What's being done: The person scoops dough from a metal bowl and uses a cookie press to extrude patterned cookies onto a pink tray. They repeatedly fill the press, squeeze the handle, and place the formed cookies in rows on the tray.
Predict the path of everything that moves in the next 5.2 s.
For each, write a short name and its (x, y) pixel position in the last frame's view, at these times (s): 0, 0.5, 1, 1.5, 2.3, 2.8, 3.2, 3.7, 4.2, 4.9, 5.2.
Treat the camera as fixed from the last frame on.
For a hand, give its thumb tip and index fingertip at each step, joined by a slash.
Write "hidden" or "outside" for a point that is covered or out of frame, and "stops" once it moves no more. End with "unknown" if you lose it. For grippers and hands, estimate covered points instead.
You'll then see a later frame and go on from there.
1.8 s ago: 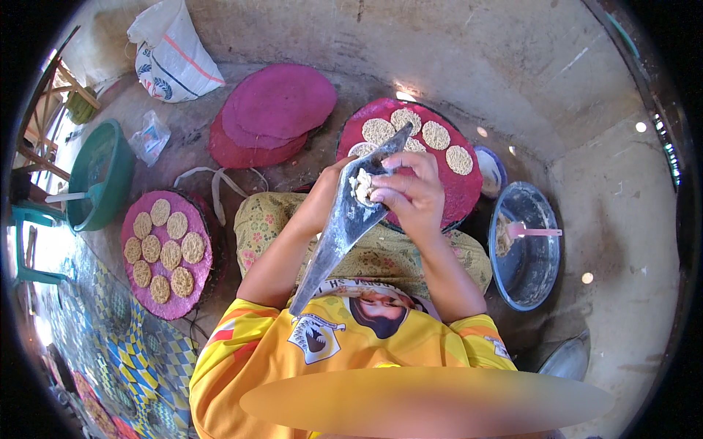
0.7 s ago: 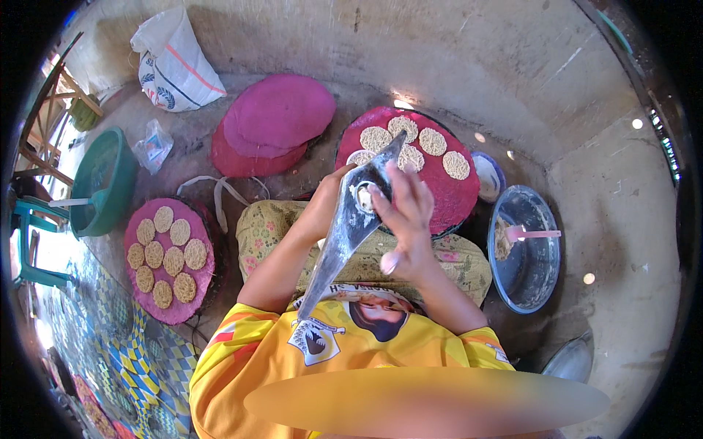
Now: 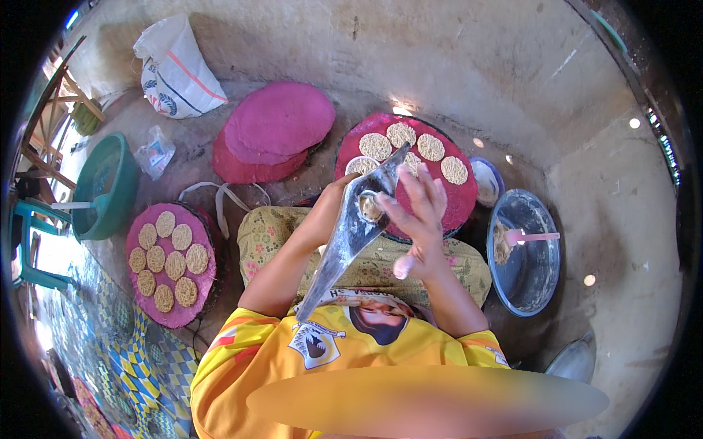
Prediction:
press barrel with dark winged handle and red tube: (360, 215) (341, 149) (376, 180) (398, 178) (428, 173) (395, 180) (388, 179) (399, 183) (373, 158) (409, 160) (432, 167)
white plunger with wooden handle: (349, 248) (374, 239) (437, 210) (443, 222) (474, 180) (427, 162) (418, 160) (429, 166) (398, 139) (449, 166) (475, 190)
left hand: (373, 211)/(373, 188) (363, 183)/(386, 158) (376, 190)/(373, 162) (380, 205)/(383, 178) (401, 193)/(472, 242) (384, 191)/(437, 197) (374, 188)/(428, 194) (388, 192)/(440, 203) (376, 178)/(412, 174) (397, 186)/(460, 212) (414, 191)/(470, 237)
right hand: (391, 273)/(378, 201) (410, 208)/(385, 198) (457, 173)/(438, 164) (437, 215)/(486, 173) (486, 99)/(455, 77) (409, 116)/(401, 117) (396, 101)/(391, 115) (411, 97)/(407, 115) (411, 134)/(398, 129) (373, 212)/(373, 176) (368, 204)/(394, 156)

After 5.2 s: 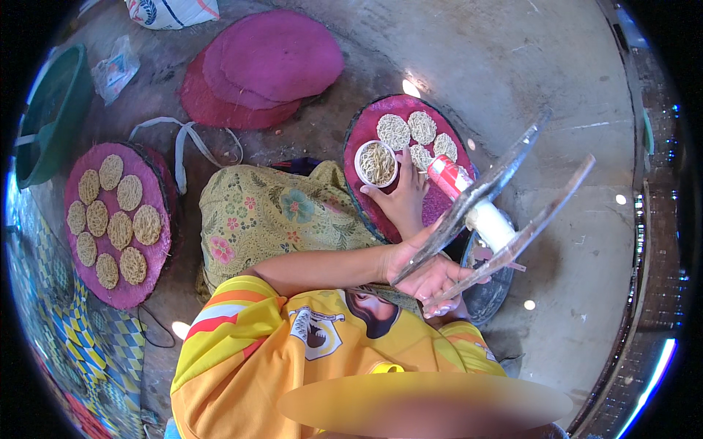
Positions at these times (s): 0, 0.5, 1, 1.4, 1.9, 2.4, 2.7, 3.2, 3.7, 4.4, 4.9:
press barrel with dark winged handle and red tube: (470, 200) (475, 221) (478, 237) (476, 240) (439, 224) (431, 210) (420, 197) (438, 206) (441, 213) (461, 210) (489, 246)
white plunger with wooden handle: (505, 244) (503, 270) (501, 284) (498, 282) (472, 237) (459, 206) (450, 194) (460, 207) (464, 219) (489, 216) (510, 266)
white ring mold: (376, 164) (380, 160) (392, 162) (399, 199) (399, 197) (399, 197) (399, 197) (399, 197) (399, 197) (399, 197) (435, 218)
left hand: (440, 214)/(484, 285) (443, 230)/(470, 304) (447, 241)/(464, 314) (449, 246)/(478, 318) (437, 238)/(479, 277) (440, 230)/(472, 252) (428, 214)/(461, 244) (445, 227)/(463, 253) (447, 241)/(459, 271) (457, 244)/(466, 284) (478, 269)/(480, 316)
right hand: (364, 191)/(411, 149) (367, 186)/(418, 145) (378, 187)/(418, 151) (389, 219)/(429, 191) (501, 162)/(476, 146) (455, 133)/(446, 143) (450, 105)/(433, 129) (457, 123)/(451, 146) (483, 133)/(458, 139) (401, 203)/(436, 179) (422, 229)/(443, 211)

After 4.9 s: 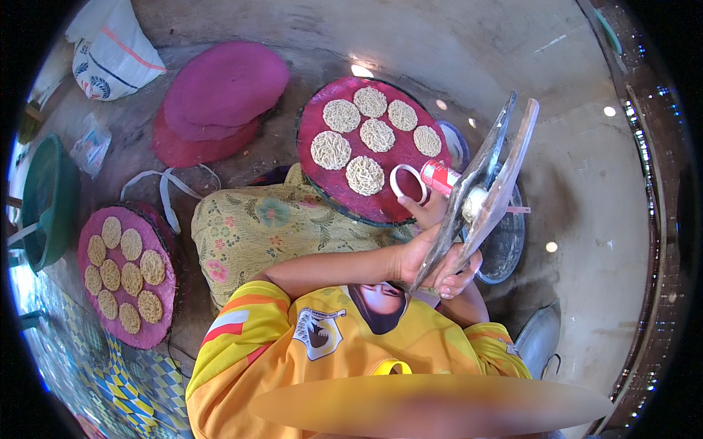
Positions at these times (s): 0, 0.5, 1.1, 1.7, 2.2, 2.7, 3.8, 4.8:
press barrel with dark winged handle and red tube: (461, 192) (442, 199) (426, 199) (439, 185) (418, 174) (468, 236) (436, 207) (451, 164)
white plunger with wooden handle: (492, 206) (469, 207) (446, 195) (457, 183) (440, 167) (483, 242) (465, 189) (509, 208)
left hand: (458, 220)/(475, 269) (444, 223)/(458, 259) (447, 219)/(449, 234) (452, 214)/(447, 234) (440, 206)/(428, 225) (447, 233)/(439, 272) (441, 208)/(452, 183) (460, 172)/(457, 152)
right hand: (402, 199)/(420, 176) (489, 158)/(463, 138) (416, 135)/(420, 132) (462, 104)/(451, 107) (429, 177)/(413, 173) (531, 224)/(511, 199) (463, 238)/(474, 205) (506, 232)/(482, 230)

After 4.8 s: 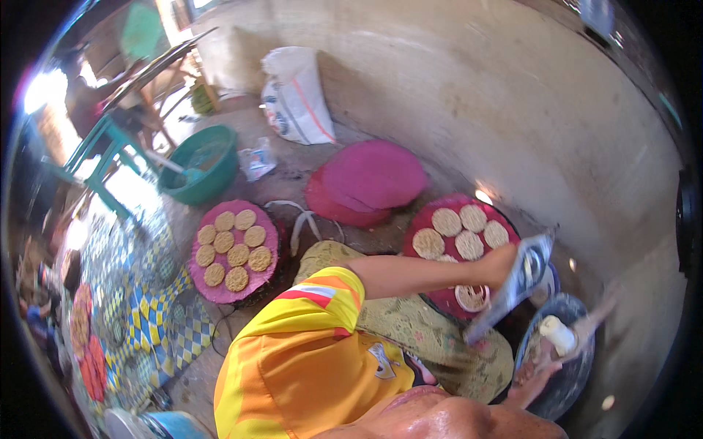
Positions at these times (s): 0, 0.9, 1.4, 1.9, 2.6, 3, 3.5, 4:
press barrel with dark winged handle and red tube: (518, 277) (538, 307) (538, 299) (544, 300) (536, 293) (540, 297) stops
white plunger with wooden handle: (569, 338) (535, 355) (537, 350) (543, 348) (532, 349) (536, 351) stops
flat wooden dough stick: hidden (518, 372) (517, 356) (546, 394) (552, 377) (543, 373) (528, 383) (539, 392)
left hand: (523, 284)/(527, 268) (536, 347)/(540, 329) (533, 338)/(537, 323) (538, 340)/(539, 323) (526, 330)/(530, 318) (531, 335)/(536, 322) (527, 343)/(532, 325) (532, 344)/(535, 326)
right hand: (559, 363)/(538, 357) (535, 360)/(538, 361) (522, 378)/(521, 376) (551, 393)/(547, 396) (547, 374)/(545, 377) (536, 374)/(533, 376) (519, 380)/(517, 381) (534, 391)/(531, 389)

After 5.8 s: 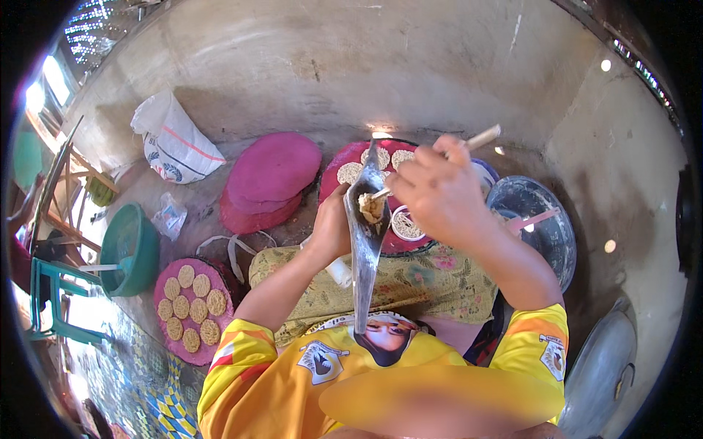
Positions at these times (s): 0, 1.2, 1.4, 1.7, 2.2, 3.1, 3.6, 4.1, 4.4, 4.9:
press barrel with dark winged handle and red tube: (367, 214) (330, 193) (343, 207) (351, 206) (273, 184) (305, 184) (341, 193) (367, 235) (419, 221) (442, 207)
white plunger with wooden handle: (338, 270) (328, 262) (320, 263) (325, 263) (317, 250) (379, 204) (377, 206) (403, 237) (426, 229) (475, 210)
flat wooden dough stick: (437, 165) (420, 189) (435, 191) (466, 192) (536, 263) hidden hidden hidden hidden hidden
lump of beige dough: (371, 206) (338, 179) (350, 194) hidden hidden hidden hidden hidden hidden hidden
left hand: (376, 223)/(366, 197) (348, 193)/(348, 175) (353, 195)/(353, 186) (339, 185)/(350, 191) (302, 196)/(306, 176) (311, 188)/(304, 182) (337, 217)/(331, 205) (357, 241)/(354, 236) (390, 221)/(379, 189) (431, 224)/(486, 270)
right hand: (408, 190)/(397, 181) (416, 193)/(408, 183) (428, 193)/(416, 184) (441, 204)/(431, 194) (516, 262)/(518, 264) (380, 191)/(350, 198) (389, 201)/(370, 199) (397, 205)/(380, 197) (445, 149)/(418, 136) (477, 129)/(444, 120)

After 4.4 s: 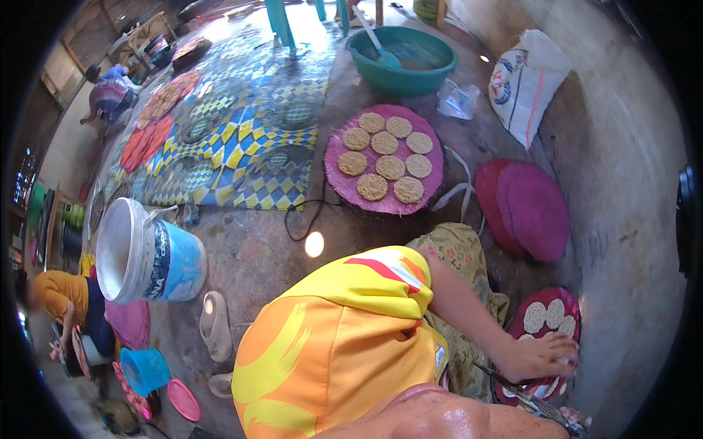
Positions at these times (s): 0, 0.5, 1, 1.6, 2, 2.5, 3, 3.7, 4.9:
press barrel with dark winged handle and red tube: (527, 396) (541, 416) (524, 396) (524, 404) (527, 400) (535, 397) (547, 395) (529, 432) (531, 427)
white plunger with wooden handle: (522, 404) outside (534, 412) (532, 418) (534, 414) (547, 409) (555, 411) outside outside
white ring mold: (517, 378) (517, 378) (517, 378) (517, 378) (517, 378) (517, 378) (517, 378) (516, 378) (537, 389)
left hand: (538, 384)/(565, 370) (526, 408)/outside (520, 404)/outside (515, 415)/(503, 437) (513, 409)/(500, 434) (519, 413)/(505, 429) (532, 405)/(514, 434) (508, 434)/outside (514, 431)/outside
right hand: (583, 408)/(593, 381) (591, 429)/(601, 400) (568, 383)/(565, 378) (572, 381)/(563, 389) (578, 374)/(569, 383) (557, 405)/(549, 385) (517, 433)/(540, 410) (494, 379)/(531, 391) (551, 434)/(556, 424)

